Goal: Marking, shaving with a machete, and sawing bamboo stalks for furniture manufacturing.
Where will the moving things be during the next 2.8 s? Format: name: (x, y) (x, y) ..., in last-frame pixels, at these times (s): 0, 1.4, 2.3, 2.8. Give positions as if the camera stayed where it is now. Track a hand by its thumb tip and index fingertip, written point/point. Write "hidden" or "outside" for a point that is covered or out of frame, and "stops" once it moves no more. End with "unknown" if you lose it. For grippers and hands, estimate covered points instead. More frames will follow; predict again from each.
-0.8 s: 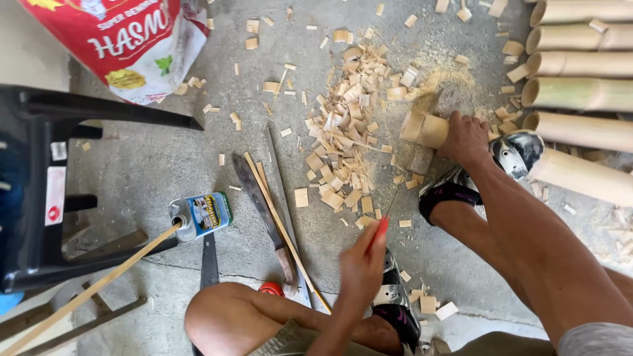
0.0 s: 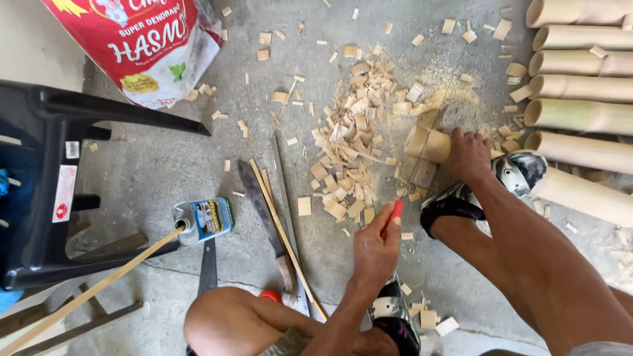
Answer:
hand saw with red handle: (422, 148) (427, 139) (411, 173) (421, 147)
left hand: (397, 214)/(391, 198) (392, 213)/(386, 198) (380, 259)/(375, 240) (397, 214)/(391, 200)

